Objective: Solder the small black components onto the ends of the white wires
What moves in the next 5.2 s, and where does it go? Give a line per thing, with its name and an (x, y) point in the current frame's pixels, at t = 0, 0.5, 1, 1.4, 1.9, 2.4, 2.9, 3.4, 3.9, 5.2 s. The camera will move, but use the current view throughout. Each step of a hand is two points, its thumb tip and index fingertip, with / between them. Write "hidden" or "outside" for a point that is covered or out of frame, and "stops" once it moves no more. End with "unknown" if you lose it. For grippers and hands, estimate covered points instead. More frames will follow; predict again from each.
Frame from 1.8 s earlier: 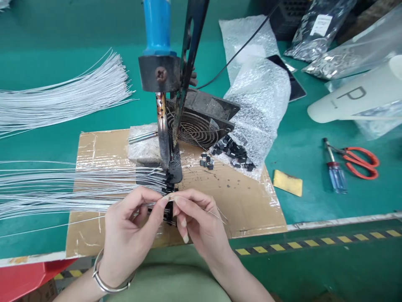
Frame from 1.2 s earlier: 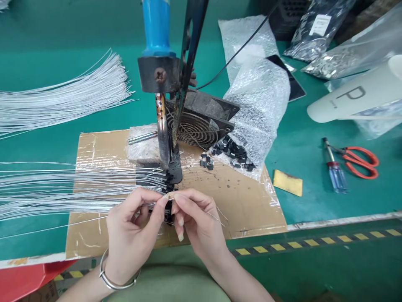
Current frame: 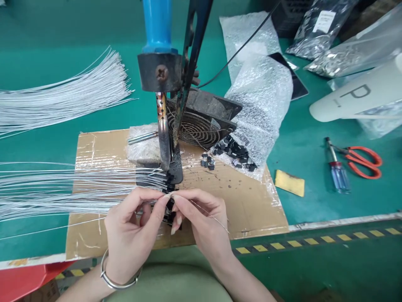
thin silver solder wire: (211, 216) (214, 211) (213, 213) (211, 214) (246, 197) (238, 188) (220, 208) (213, 213) (215, 214) (204, 206)
pair of white wires: (148, 204) (151, 206) (152, 204) (151, 203) (151, 202) (151, 202) (148, 202) (150, 204) (151, 201) (145, 181)
small black component: (171, 195) (173, 198) (174, 195) (172, 193) (173, 195) (173, 196) (170, 195) (172, 198) (173, 195) (167, 176)
left hand: (164, 199)/(164, 202) (164, 202)/(165, 205) (164, 200)/(165, 203) (164, 198)/(165, 199) (163, 198)/(166, 198) (164, 199)/(169, 201) (162, 196)/(162, 198) (167, 202)/(169, 207) (167, 198)/(169, 203) (162, 178)/(163, 182)
right hand: (176, 197)/(172, 199) (178, 199)/(176, 204) (179, 198)/(174, 200) (184, 195)/(175, 195) (213, 169)/(213, 171) (214, 179)/(216, 178) (184, 192)/(182, 189) (176, 196)/(171, 195) (192, 190)/(174, 186) (180, 187)/(186, 197)

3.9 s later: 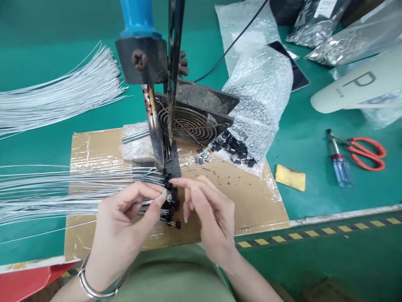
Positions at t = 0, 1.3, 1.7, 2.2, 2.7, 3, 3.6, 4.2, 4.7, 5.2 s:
thin silver solder wire: (212, 213) (201, 205) (200, 203) (200, 204) (199, 204) (200, 205) (199, 208) (199, 209) stops
pair of white wires: (147, 202) (140, 182) stops
small black component: (169, 195) (162, 175) stops
left hand: (164, 198)/(166, 203) (158, 178)/(158, 182) (156, 177)/(156, 180) (155, 176)/(155, 180) (155, 176)/(156, 178) (155, 176)/(155, 179) (154, 176)/(154, 180) stops
right hand: (189, 189)/(170, 185) (176, 186)/(182, 196) (174, 183)/(183, 195) (173, 184)/(182, 195) (173, 183)/(182, 195) (172, 184)/(180, 196) (173, 185)/(179, 198) (172, 183)/(177, 196) stops

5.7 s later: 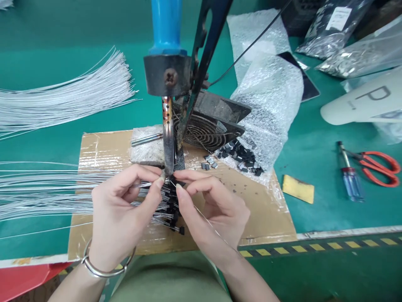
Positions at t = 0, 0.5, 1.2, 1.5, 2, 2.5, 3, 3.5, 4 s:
thin silver solder wire: (205, 219) (202, 224) (202, 226) (202, 225) (202, 224) (204, 224) (235, 219) (219, 214) (210, 221)
right hand: (179, 190)/(182, 200) (179, 192)/(179, 199) (177, 191)/(178, 198) (178, 191)/(177, 198) (177, 190)/(176, 196) (178, 192)/(178, 200) (212, 175)/(212, 182) (208, 189)/(205, 203) (189, 195)/(193, 209)

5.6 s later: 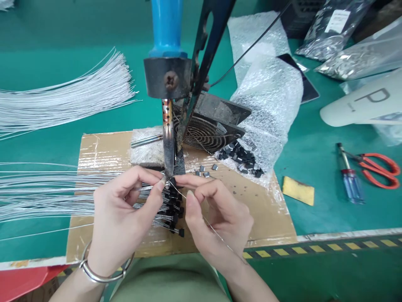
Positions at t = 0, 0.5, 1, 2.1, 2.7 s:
thin silver solder wire: (210, 226) (209, 227) (209, 225) (210, 226) (262, 212)
pair of white wires: (146, 187) (145, 187) (145, 186) (145, 187) (133, 187)
left hand: (164, 185)/(164, 190) (163, 185)/(163, 190) (164, 184)/(164, 190) (164, 184)/(163, 190) (152, 196)/(160, 198)
right hand: (185, 196)/(189, 209) (187, 197)/(189, 211) (185, 196)/(189, 209) (186, 196)/(190, 209) (236, 173)/(238, 183)

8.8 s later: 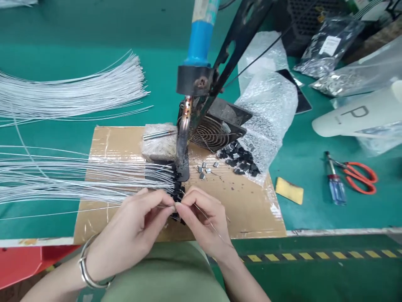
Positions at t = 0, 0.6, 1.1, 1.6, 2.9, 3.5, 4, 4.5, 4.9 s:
thin silver solder wire: (209, 221) (223, 204) (215, 208) (216, 213) (230, 199) (217, 211) (216, 209) (219, 209) (219, 210)
pair of white wires: (157, 207) (146, 196) (150, 195) (153, 198) (147, 197) (155, 201) stops
small black component: hidden hidden (181, 193) (174, 195) (167, 194) (177, 196) stops
left hand: (170, 209)/(174, 219) (170, 195)/(164, 207) (169, 191)/(165, 203) (166, 196)/(166, 204) (162, 191)/(164, 203) (168, 198)/(169, 203) (169, 199)/(168, 205) stops
right hand: (176, 204)/(184, 222) (204, 186)/(206, 202) (189, 192)/(180, 195) (177, 200)/(175, 201) (240, 180)/(215, 177) (182, 196)/(175, 197) (182, 196)/(176, 198) (182, 197)/(177, 200) (185, 195)/(175, 198)

